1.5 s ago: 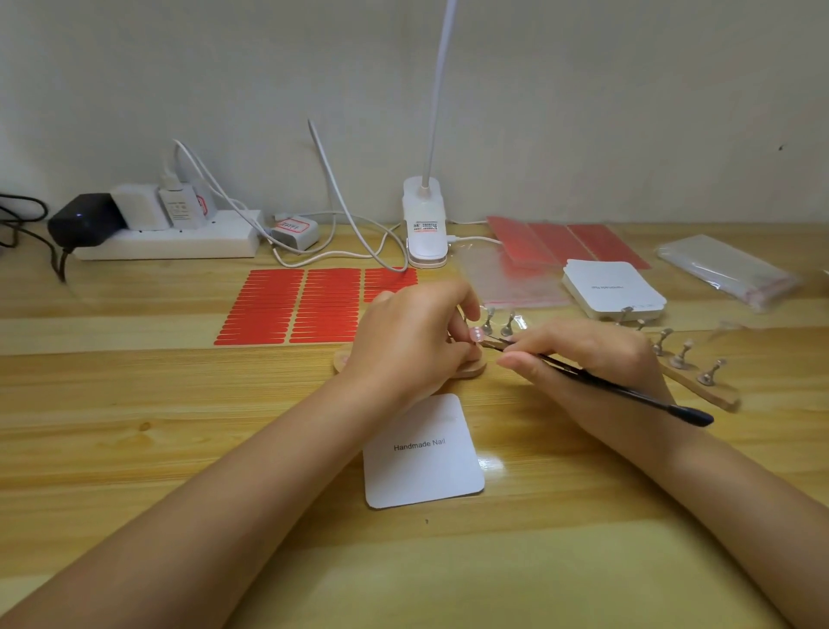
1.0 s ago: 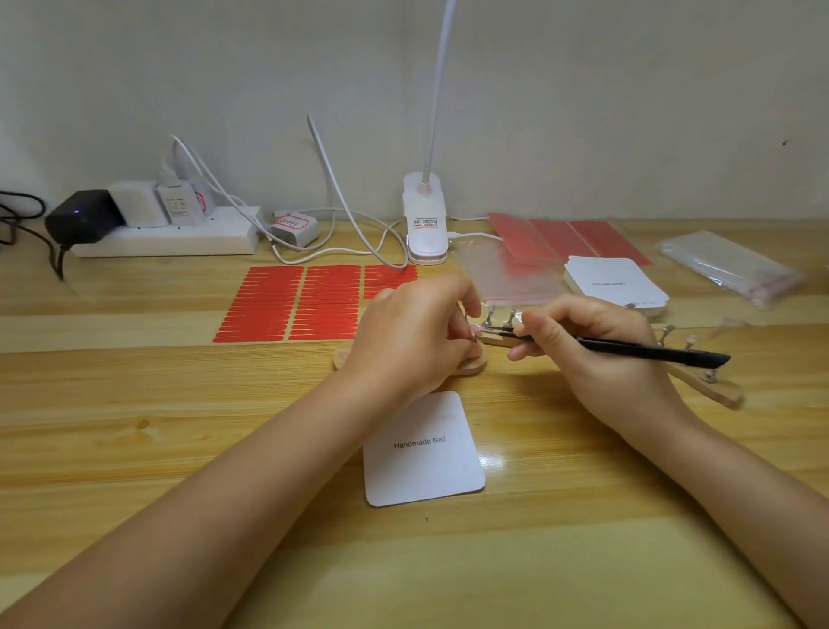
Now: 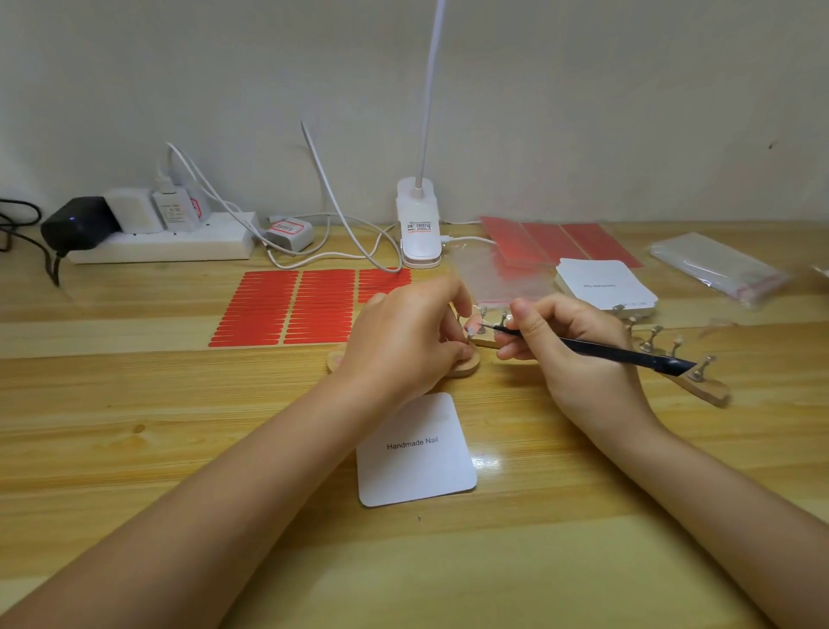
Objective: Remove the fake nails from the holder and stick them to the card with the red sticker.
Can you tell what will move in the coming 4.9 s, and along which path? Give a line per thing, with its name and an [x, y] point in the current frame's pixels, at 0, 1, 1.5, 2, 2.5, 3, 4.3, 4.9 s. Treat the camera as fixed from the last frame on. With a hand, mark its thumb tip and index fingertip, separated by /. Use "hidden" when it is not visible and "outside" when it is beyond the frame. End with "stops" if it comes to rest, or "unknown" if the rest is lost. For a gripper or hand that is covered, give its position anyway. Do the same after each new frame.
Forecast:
black tweezers: [587, 348] [588, 350] [620, 368] [612, 388] [606, 405] [472, 402] [471, 413] [460, 438]
pink fake nail: [473, 324] [479, 331] [495, 318] [480, 312] [394, 353] [378, 373] [384, 382] [377, 413]
left hand: [475, 347]/[473, 317] [471, 346]/[464, 319] [491, 337]/[475, 311] [496, 300]/[481, 336] [402, 350]/[389, 361] [375, 371]/[374, 382] [334, 363]/[332, 398] [373, 439]/[392, 404]
right hand: [515, 301]/[504, 328] [510, 304]/[505, 330] [539, 304]/[527, 332] [530, 317]/[513, 331] [542, 315]/[482, 326] [371, 396]/[384, 369] [371, 396]/[390, 383] [369, 427]/[371, 414]

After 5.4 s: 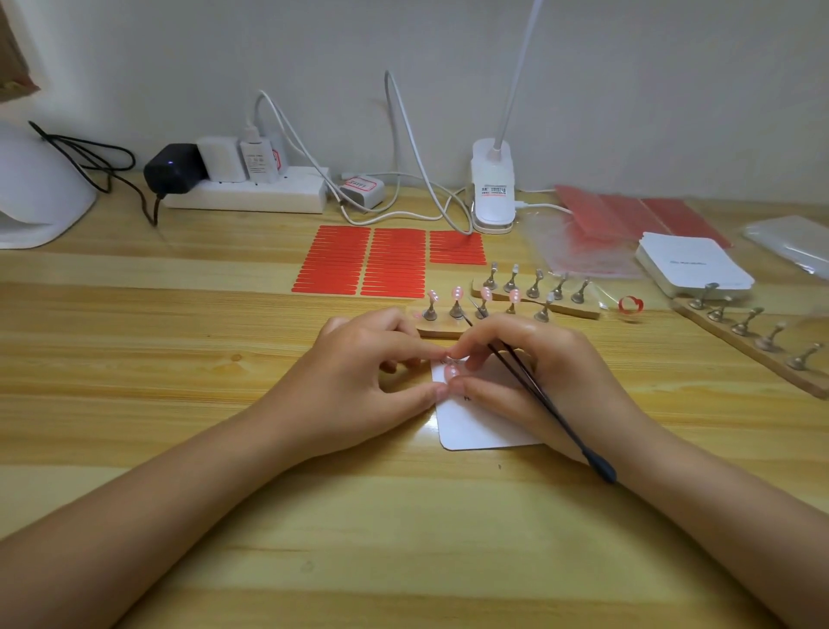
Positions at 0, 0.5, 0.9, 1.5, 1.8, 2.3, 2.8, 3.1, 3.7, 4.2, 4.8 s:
black tweezers: [538, 396] [654, 342] [589, 387] [587, 392] [586, 393] [585, 396] [658, 334] [677, 323] [641, 347] [629, 353] [627, 345]
left hand: [456, 388]/[470, 353] [452, 388]/[459, 352] [464, 384]/[460, 351] [458, 387]/[464, 355] [460, 388]/[465, 355] [456, 387]/[465, 358] [458, 379]/[457, 348] [459, 327]/[472, 312] [528, 308]/[541, 256] [521, 304]/[528, 266] [519, 309]/[523, 279]
right hand: [446, 385]/[452, 363] [529, 291]/[508, 311] [491, 358]/[501, 380] [489, 358]/[500, 388] [489, 357]/[504, 388] [488, 360]/[500, 390] [603, 272]/[559, 295] [608, 273]/[579, 283] [543, 315]/[559, 314] [540, 324]/[542, 320] [522, 314]/[509, 316]

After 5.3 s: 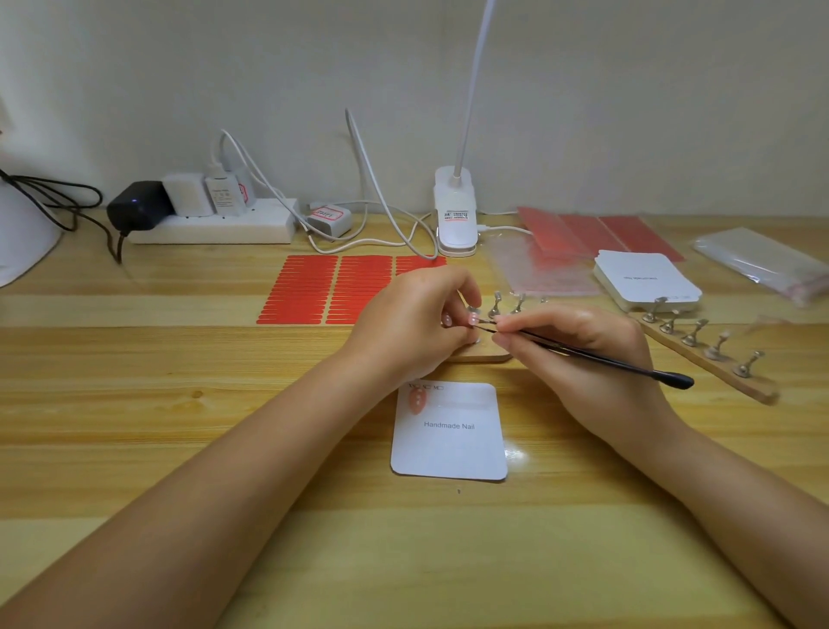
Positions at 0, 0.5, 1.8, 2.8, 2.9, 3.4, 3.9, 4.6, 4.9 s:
black tweezers: [583, 354] [590, 340] [592, 324] [589, 328] [587, 327] [598, 326] [604, 344] hidden hidden
left hand: [478, 331]/[481, 306] [480, 334]/[481, 307] [480, 335]/[483, 305] [479, 335]/[482, 304] [479, 334]/[481, 302] [478, 335]/[476, 298] [462, 296]/[469, 267] [422, 400]/[424, 380] [424, 405]/[424, 380]
right hand: [491, 338]/[486, 324] [497, 328]/[500, 323] [521, 312]/[518, 301] [509, 306]/[511, 302] [507, 307]/[512, 304] [521, 299]/[526, 296] [515, 315]/[521, 313] unknown

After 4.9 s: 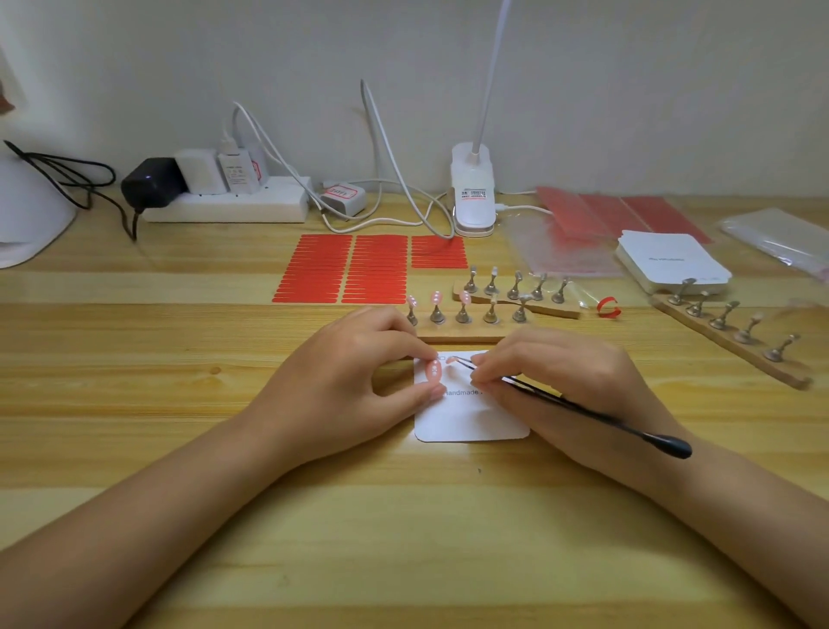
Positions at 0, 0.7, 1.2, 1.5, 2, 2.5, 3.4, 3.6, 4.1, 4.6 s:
black tweezers: hidden [573, 418] [600, 342] [579, 403] [608, 355] [609, 364] [599, 362] [607, 356] [601, 385] [594, 394]
pink fake nail: hidden [451, 374] [458, 338] [449, 369] [465, 338] [458, 345] [451, 349] [456, 347] [446, 350] [441, 347]
left hand: [445, 384]/[443, 360] [447, 383]/[441, 359] [443, 382]/[443, 360] [448, 381]/[444, 357] [443, 382]/[443, 360] [454, 371]/[449, 340] [460, 353]/[446, 357] [462, 346]/[447, 363] [454, 325]/[460, 362] [445, 334]/[455, 351]

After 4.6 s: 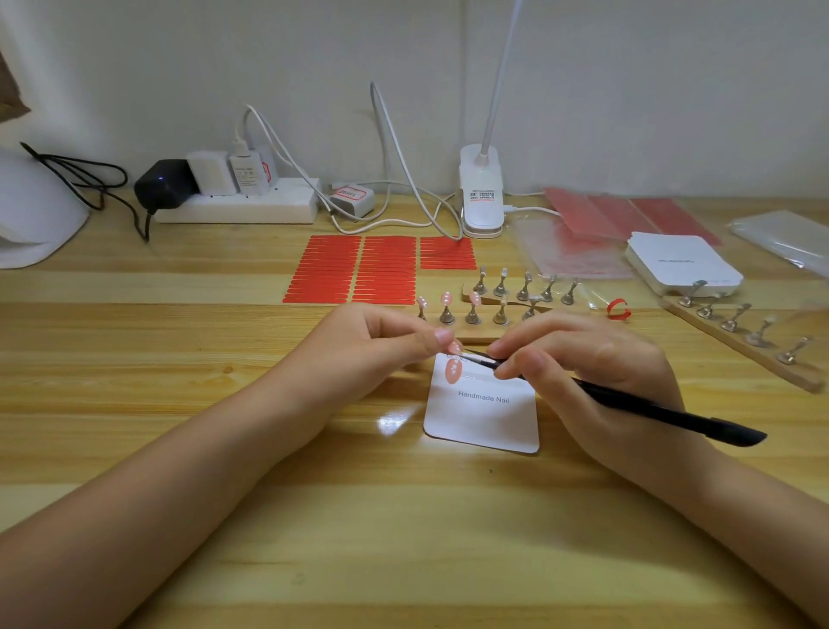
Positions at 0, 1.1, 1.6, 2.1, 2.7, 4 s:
black tweezers: [607, 396] [574, 410] [573, 400] [556, 372] [549, 371] [616, 357]
pink fake nail: [453, 348] [475, 362] [483, 358] [480, 372] [476, 379] [473, 380]
left hand: [457, 335]/[466, 352] [477, 344]/[475, 372] [449, 345]/[468, 344] [474, 413]/[475, 372] [479, 413]/[486, 361] [474, 415]/[476, 360]
right hand: [517, 337]/[492, 365] [466, 382]/[467, 334] [468, 374]/[476, 347] [472, 389]/[470, 362] [468, 399]/[461, 374] [526, 362]/[506, 342]

